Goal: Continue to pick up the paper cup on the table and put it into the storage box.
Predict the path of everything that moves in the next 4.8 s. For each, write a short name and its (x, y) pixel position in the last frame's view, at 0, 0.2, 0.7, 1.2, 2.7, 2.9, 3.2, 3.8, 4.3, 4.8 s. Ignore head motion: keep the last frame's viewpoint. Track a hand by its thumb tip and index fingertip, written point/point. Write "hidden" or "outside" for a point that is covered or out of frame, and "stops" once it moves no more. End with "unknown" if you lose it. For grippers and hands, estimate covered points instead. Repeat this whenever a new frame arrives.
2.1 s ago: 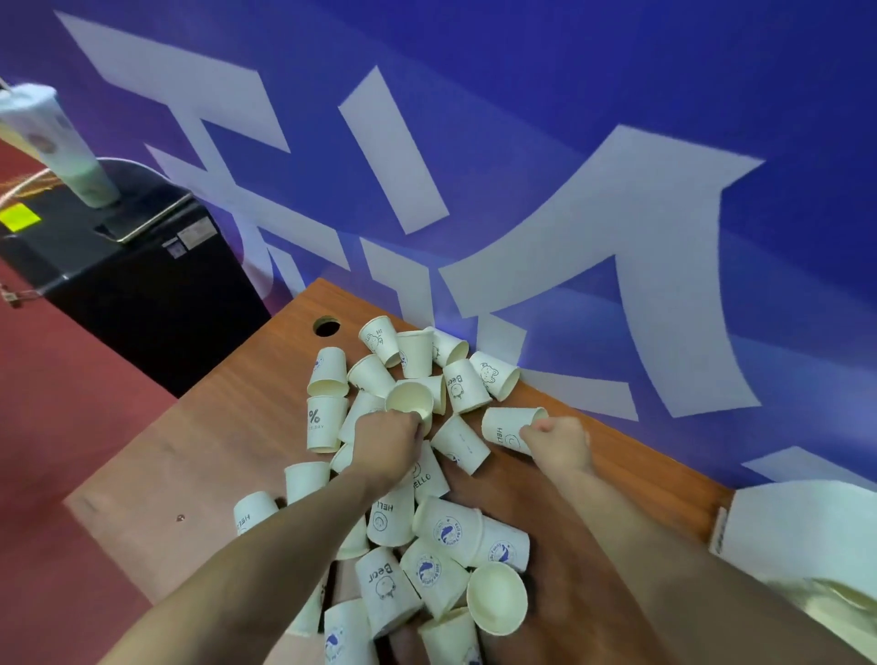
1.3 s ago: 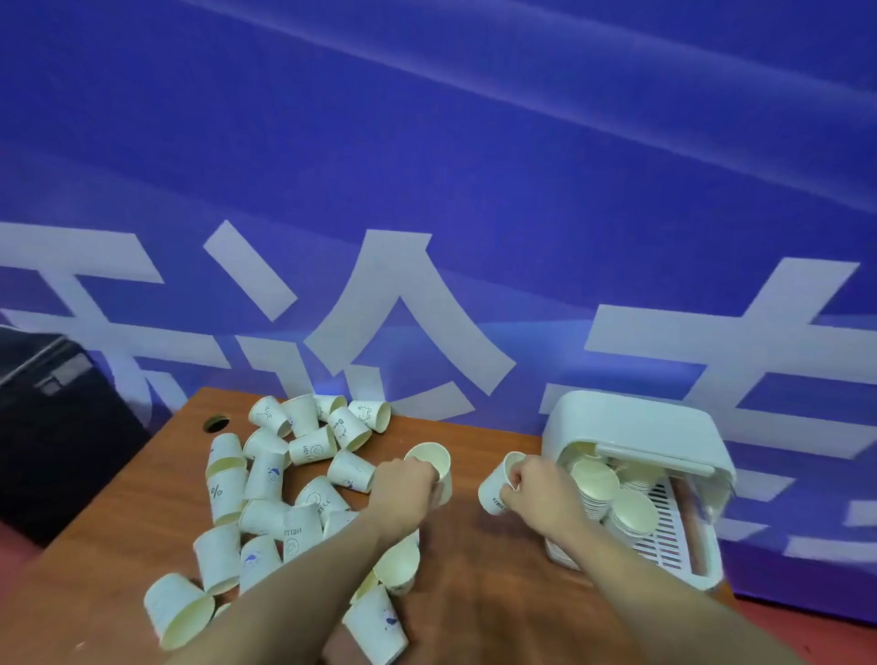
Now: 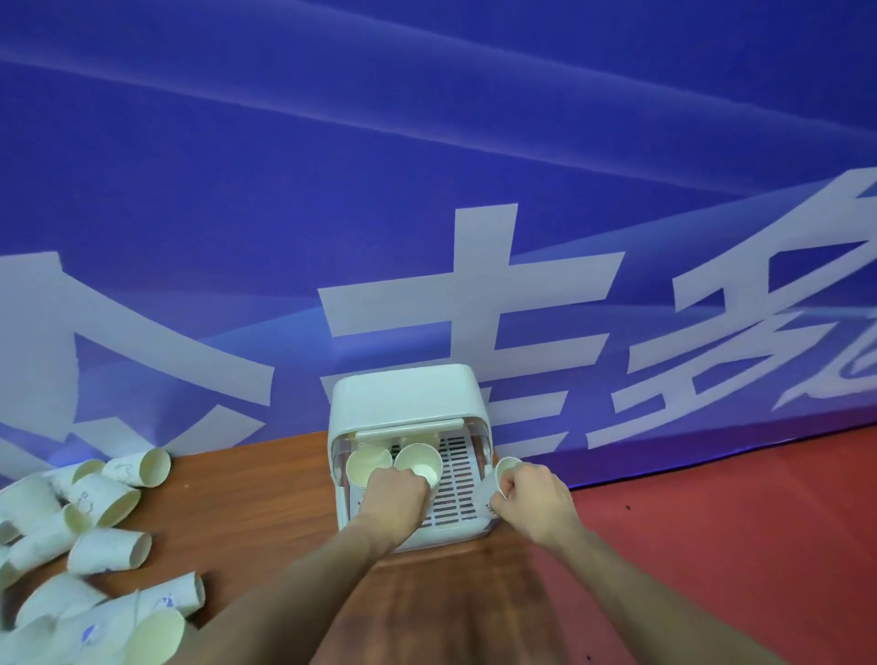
white paper cup with black print: (496, 484) (488, 481) (457, 461) (420, 461) (417, 478) stops
white paper cup with black lettering: (58, 603) (58, 603) (58, 603) (58, 603) (58, 603) (58, 603) (58, 603) (58, 603) (58, 603) (28, 571)
left hand: (419, 487)/(410, 494) (407, 492)/(407, 495) (409, 483)/(394, 481) (351, 493)/(341, 494) (286, 554)/(258, 493) (210, 591)/(176, 523) (61, 659)/(21, 589) (14, 604)/outside (49, 591)/(42, 598) (36, 568)/(26, 588)
right hand: (501, 498)/(516, 500) (493, 496)/(510, 495) (462, 478)/(482, 480) (411, 475)/(419, 480) (291, 549)/(282, 483) (224, 584)/(214, 508) (99, 631)/(92, 553) (18, 590)/(15, 536) (86, 559)/(71, 538) (89, 545)/(99, 529)

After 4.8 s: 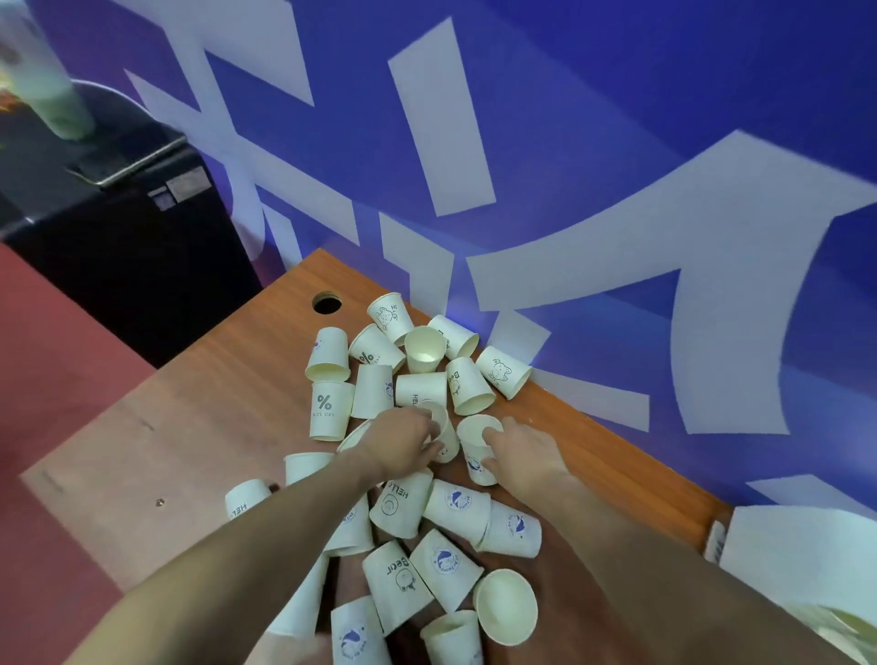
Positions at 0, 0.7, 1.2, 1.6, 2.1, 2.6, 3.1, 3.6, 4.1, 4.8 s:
white paper cup with black lettering: (438, 435) (561, 513) outside outside outside outside outside hidden hidden hidden
white paper cup: (480, 447) (620, 549) outside outside outside outside outside outside outside outside
left hand: (445, 438)/(427, 444) (563, 532)/(535, 519) outside outside outside outside outside outside outside (682, 647)/(656, 604)
right hand: (485, 450)/(490, 436) (642, 584)/(652, 584) outside outside outside outside outside outside outside outside

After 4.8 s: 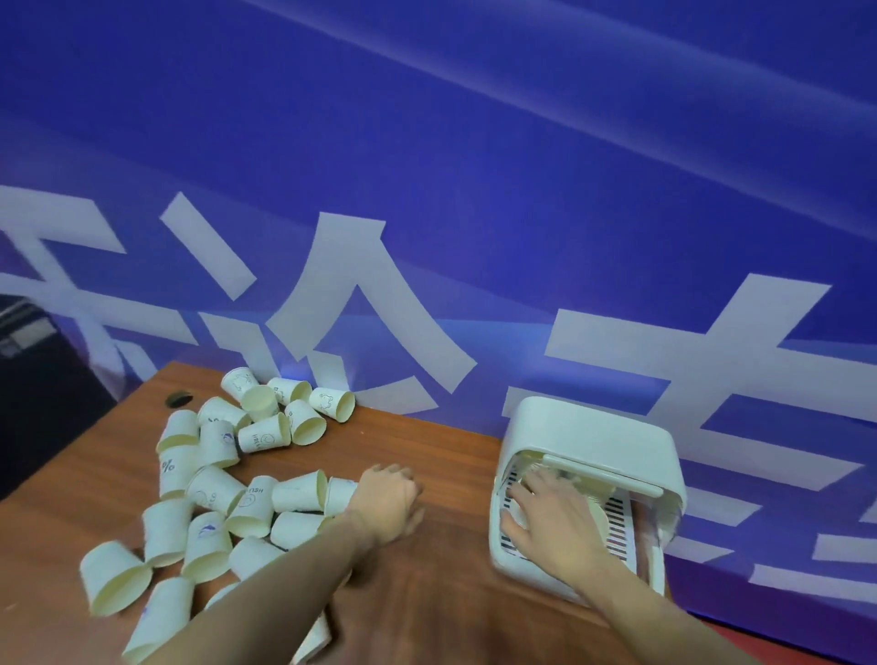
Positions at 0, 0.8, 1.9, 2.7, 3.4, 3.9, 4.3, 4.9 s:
white paper cup with blue logo: (300, 492) (300, 492) (309, 492) (317, 456) (439, 512) (558, 539) (600, 512) (599, 519)
white paper cup with blue logo: (341, 496) (341, 496) (341, 496) (401, 480) (495, 556) (620, 574) (675, 575) (671, 567)
left hand: (421, 506)/(413, 493) (286, 524)/(282, 481) (295, 492)/(321, 468) (310, 468)/(302, 470) (406, 514)/(418, 512) (552, 554)/(533, 551) (579, 531)/(571, 537) (580, 532)/(571, 535)
right hand: (506, 517)/(518, 519) (346, 513)/(342, 473) (354, 488)/(333, 479) (390, 482)/(405, 491) (507, 557)/(524, 571) (634, 586)/(636, 597) (688, 594)/(690, 603) (686, 584)/(681, 588)

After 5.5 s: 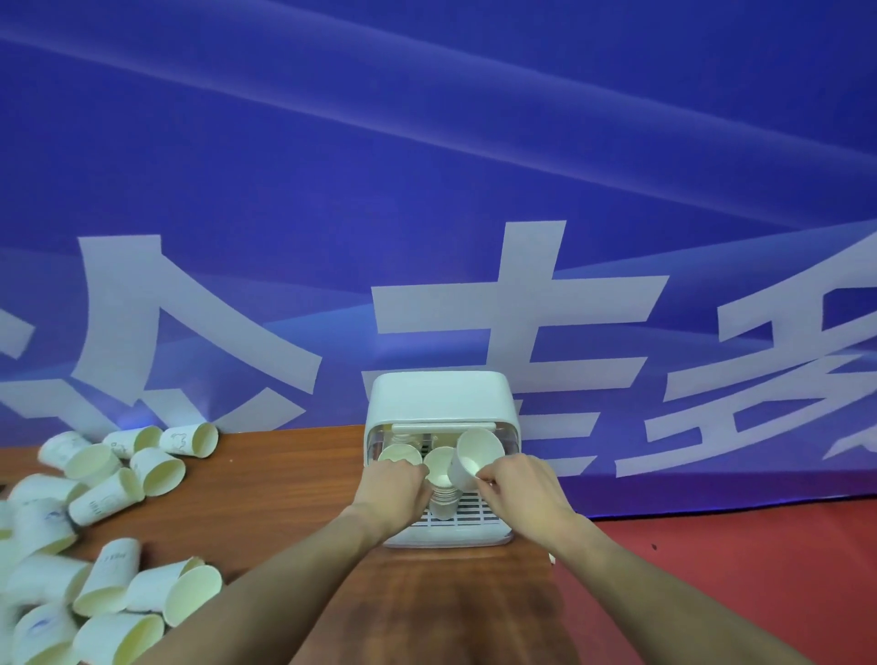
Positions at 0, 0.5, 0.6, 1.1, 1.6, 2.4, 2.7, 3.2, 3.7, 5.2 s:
white paper cup with blue logo: (476, 458) (445, 459) (444, 460) (445, 473) (439, 468) (446, 468) stops
white paper cup with blue logo: (44, 527) (44, 527) (44, 527) (44, 527) (44, 527) (44, 527) (44, 527) (44, 527) (45, 525) (93, 495)
white paper cup with deer drawing: (156, 470) (156, 470) (156, 470) (156, 470) (156, 470) (156, 470) (156, 470) (156, 470) (156, 470) (200, 467)
left hand: (431, 479)/(420, 478) (378, 487)/(374, 471) (376, 488)/(373, 468) (366, 498)/(360, 487) (344, 488)/(340, 469) (207, 543)/(201, 507) (127, 575)/(115, 549) (45, 559)/(35, 555) (37, 537)/(18, 540) (61, 495)/(37, 517)
right hand: (482, 474)/(491, 493) (464, 481)/(463, 490) (462, 481)/(461, 489) (464, 488)/(461, 497) (434, 478)/(433, 466) (270, 530)/(276, 488) (210, 549)/(212, 510) (135, 514)/(140, 485) (157, 466)/(164, 452) (210, 445)/(222, 454)

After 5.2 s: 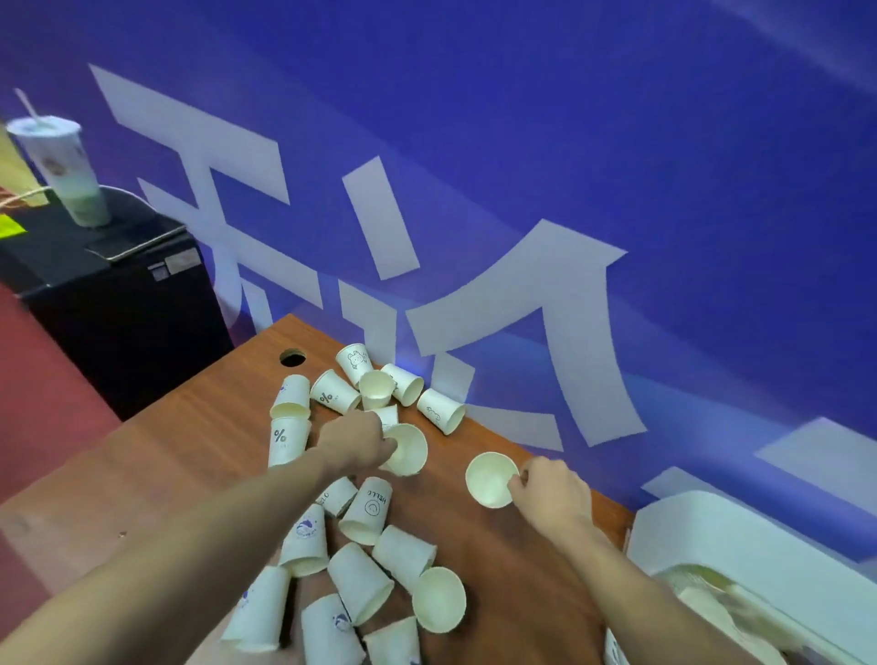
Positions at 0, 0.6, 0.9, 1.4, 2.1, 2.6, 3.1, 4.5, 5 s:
white paper cup with blue logo: (401, 448) (572, 592) (678, 664) outside outside outside hidden hidden hidden
white paper cup with deer drawing: (492, 480) (649, 630) outside outside outside outside outside hidden outside
left hand: (388, 438)/(370, 451) (553, 575)/(534, 593) (649, 646)/outside outside outside (739, 658)/(699, 656) (668, 623)/(637, 621) (644, 629)/(626, 570) (521, 603)/(510, 532)
right hand: (521, 471)/(528, 488) (698, 651)/outside outside outside outside outside outside outside/(795, 660) (619, 619)/(615, 552)

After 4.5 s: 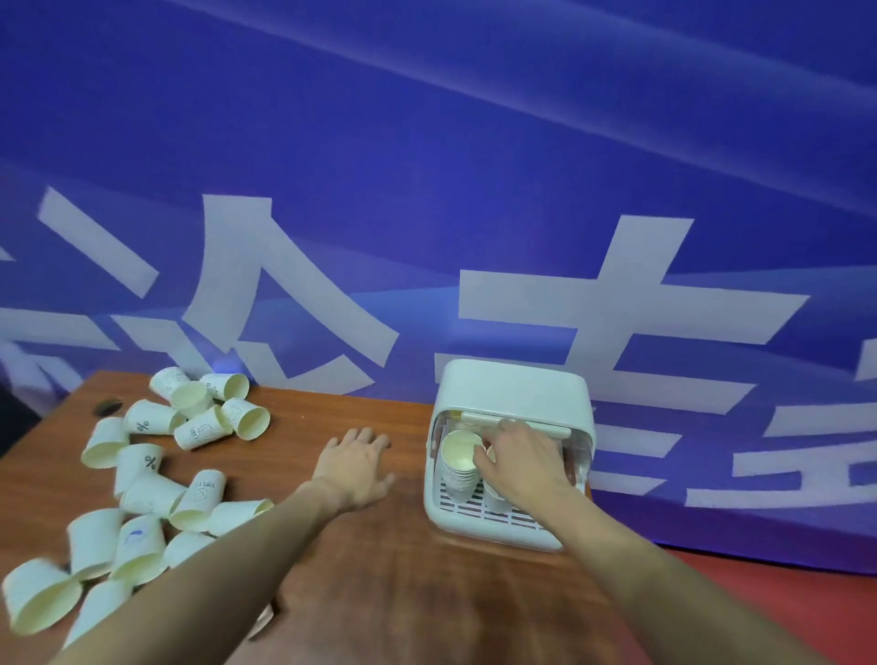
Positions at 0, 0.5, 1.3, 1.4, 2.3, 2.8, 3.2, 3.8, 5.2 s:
white paper cup with blue logo: (238, 518) (238, 518) (238, 518) (238, 518) (215, 558) (229, 513) (324, 499) (523, 504) (557, 499)
white paper cup: (264, 534) (264, 534) (264, 534) (264, 534) (260, 532) (286, 487) (385, 491) (602, 525) (591, 486)
left hand: (397, 469)/(389, 438) (284, 492)/(276, 447) (156, 533)/(150, 515) (177, 543)/(171, 525) (189, 543)/(167, 555) (190, 506)/(177, 518) (293, 504)/(277, 525) (501, 516)/(505, 537) (542, 514)/(526, 530)
right hand: (479, 441)/(485, 438) (338, 462)/(344, 422) (235, 495)/(254, 479) (251, 502)/(269, 488) (281, 505)/(294, 511) (311, 471)/(323, 477) (416, 481)/(429, 491) (628, 526)/(647, 545) (616, 496)/(637, 510)

